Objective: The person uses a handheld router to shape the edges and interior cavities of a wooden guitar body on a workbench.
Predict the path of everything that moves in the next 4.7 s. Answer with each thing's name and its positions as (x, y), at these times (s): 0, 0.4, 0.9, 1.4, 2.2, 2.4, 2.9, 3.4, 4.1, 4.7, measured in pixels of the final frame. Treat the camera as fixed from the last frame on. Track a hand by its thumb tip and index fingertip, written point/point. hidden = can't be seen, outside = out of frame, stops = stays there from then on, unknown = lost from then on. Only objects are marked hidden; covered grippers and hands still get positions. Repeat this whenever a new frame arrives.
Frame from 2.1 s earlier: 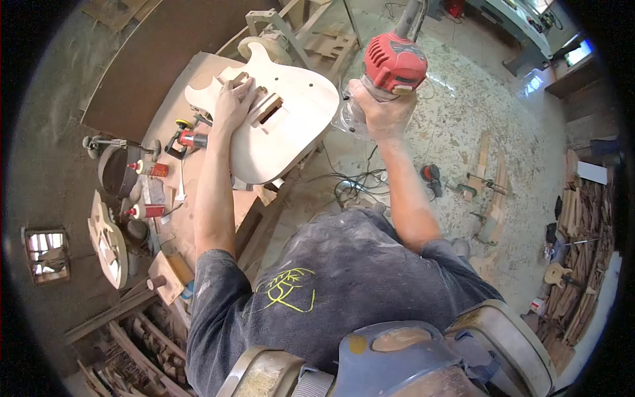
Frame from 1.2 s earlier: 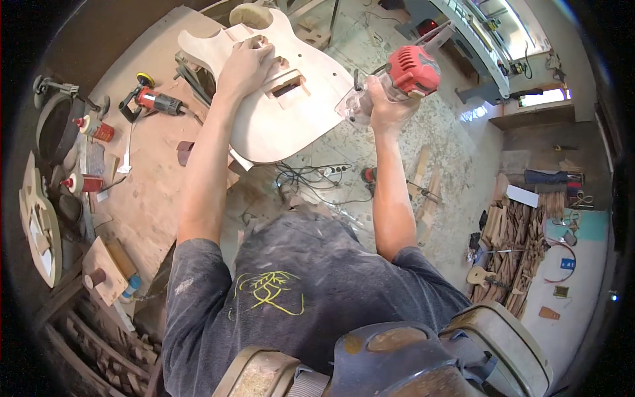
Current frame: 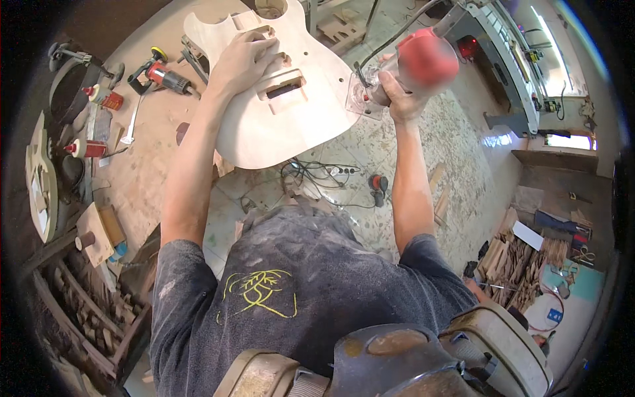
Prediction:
red handheld trim router: (407, 73) (398, 56) (381, 34) (358, 14) outside outside outside (439, 19) (429, 92) (400, 74)
pale wooden double-cutaway guitar body: (278, 84) (274, 83) (273, 82) (274, 81) (277, 81) (277, 81) (274, 79) (261, 86) (263, 95) (272, 98)
left hand: (274, 52)/(273, 38) (270, 55)/(268, 42) (269, 58)/(269, 44) (270, 58)/(268, 46) (271, 59)/(271, 49) (272, 60)/(272, 49) (272, 62)/(271, 51) (240, 80)/(201, 66) (255, 73)/(260, 33) (266, 76)/(265, 37)
right hand: (381, 71)/(405, 52) (375, 62)/(389, 38) (360, 44)/(371, 18) (337, 27)/(345, 7) (306, 1)/outside outside outside (432, 3)/(448, 9) (402, 75)/(444, 80) (373, 59)/(420, 64)

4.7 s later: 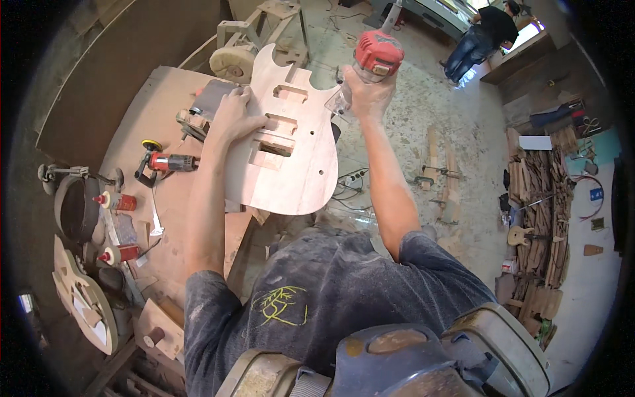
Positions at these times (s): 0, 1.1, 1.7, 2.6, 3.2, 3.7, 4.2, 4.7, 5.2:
red handheld trim router: (369, 69) (375, 60) (372, 51) (357, 42) (353, 39) (352, 41) (350, 46) (342, 52) (324, 49)
left hand: (266, 121)/(247, 90) (270, 125)/(250, 93) (265, 127)/(244, 91) (255, 130)/(242, 93) (254, 131)/(239, 96) (254, 131)/(241, 94) (254, 130)/(241, 92) (257, 128)/(242, 92) (260, 126)/(244, 91)
right hand: (345, 68)/(378, 55) (352, 60)/(372, 49) (352, 56)/(372, 39) (343, 52)/(347, 33) (343, 53)/(339, 35) (343, 55)/(336, 34) (341, 61)/(332, 40) (330, 67)/(326, 43) (308, 64)/(313, 42)

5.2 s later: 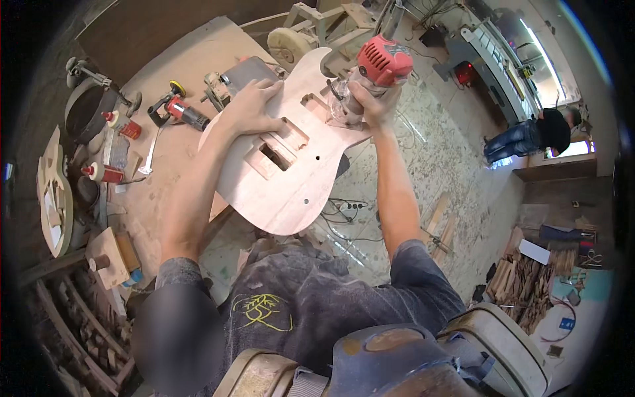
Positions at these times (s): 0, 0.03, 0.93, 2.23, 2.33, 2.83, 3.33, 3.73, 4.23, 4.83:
red handheld trim router: (373, 77) (373, 76) (378, 74) (400, 84) (401, 81) (457, 143) (424, 216) (413, 229) (408, 233) (406, 233)
left hand: (276, 123)/(279, 82) (276, 123)/(278, 82) (277, 125)/(277, 82) (273, 124)/(275, 81) (272, 125)/(275, 81) (271, 121)/(273, 79) (254, 111)/(234, 81) (214, 163)/(223, 155) (225, 169)/(235, 165) (233, 174)/(243, 173)
right hand: (349, 85)/(366, 64) (349, 84)/(365, 63) (355, 77)/(374, 60) (381, 88)/(392, 70) (384, 87)/(395, 69) (457, 129)/(463, 131) (441, 210)/(435, 206) (430, 223)/(426, 219) (424, 228)/(419, 224) (423, 230)/(419, 223)

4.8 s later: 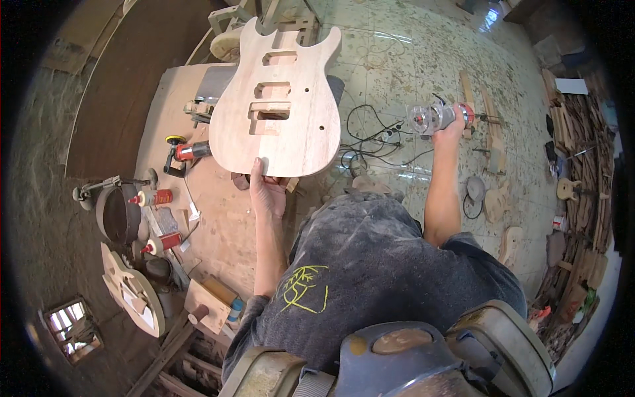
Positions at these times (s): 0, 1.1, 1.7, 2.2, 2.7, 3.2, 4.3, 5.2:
red handheld trim router: (443, 117) (444, 114) (449, 112) (458, 76) (377, 2) (346, 11) (340, 12) (331, 10)
pale wooden double-cutaway guitar body: (275, 101) (269, 102) (244, 102) (249, 94) (259, 92) hidden (261, 93) (263, 92)
left hand: (254, 159)/(264, 153) (258, 158)/(254, 155) (206, 128)/(201, 133) (212, 103)/(192, 108) (230, 74)/(203, 69) unknown
right hand: (455, 104)/(448, 101) (456, 100)/(448, 98) (461, 100)/(455, 98) (463, 64)/(460, 62) (355, 7)/outside (326, 23)/(338, 6) (320, 30)/(329, 5) (310, 22)/(322, 5)

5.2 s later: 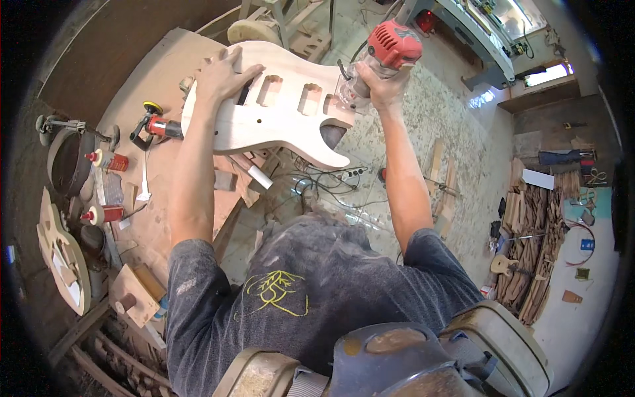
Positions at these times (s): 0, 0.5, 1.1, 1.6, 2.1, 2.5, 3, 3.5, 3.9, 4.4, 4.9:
red handheld trim router: (382, 63) (382, 55) (404, 61) (431, 73) (430, 75) (415, 62) (414, 61) (413, 64) (416, 61) (407, 53) (394, 43)
right hand: (359, 64)/(377, 52) (358, 56)/(376, 45) (381, 56)/(400, 50) (410, 67)/(429, 62) (413, 64)/(429, 64) (396, 54)/(418, 48) (394, 54)/(418, 47) (393, 54)/(425, 52) (397, 57)/(415, 52) (389, 55)/(410, 40) (376, 48)/(392, 30)

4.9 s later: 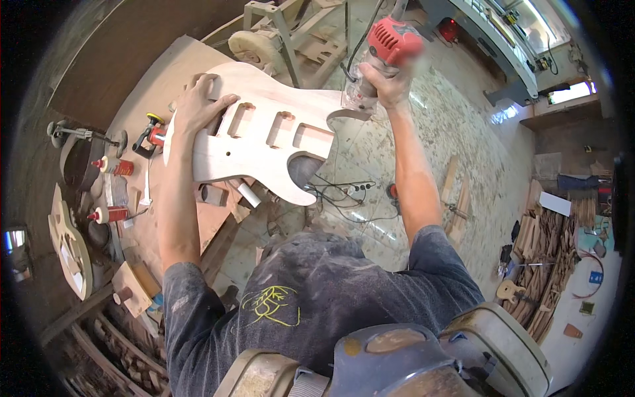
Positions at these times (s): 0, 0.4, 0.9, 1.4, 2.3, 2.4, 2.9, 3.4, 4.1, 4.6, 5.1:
red handheld trim router: (383, 60) (367, 53) (335, 48) (296, 42) (249, 24) (248, 23) (270, 35) (338, 50) (438, 111) (437, 178) (436, 162)
left hand: (236, 98)/(215, 78) (236, 97)/(211, 80) (241, 97)/(213, 81) (244, 97)/(213, 83) (244, 99)/(212, 85) (243, 99)/(212, 84) (239, 100)/(208, 80) (236, 99)/(206, 83) (229, 103)/(205, 88) (285, 133)/(238, 109) (264, 149)/(243, 110)
right hand: (361, 66)/(382, 44) (344, 62)/(364, 37) (312, 58)/(329, 36) (274, 56)/(288, 34) (229, 38)/(246, 15) (228, 38)/(245, 14) (252, 49)/(264, 31) (319, 65)/(325, 47) (423, 115)/(433, 96) (440, 171)/(434, 164) (437, 156)/(430, 150)

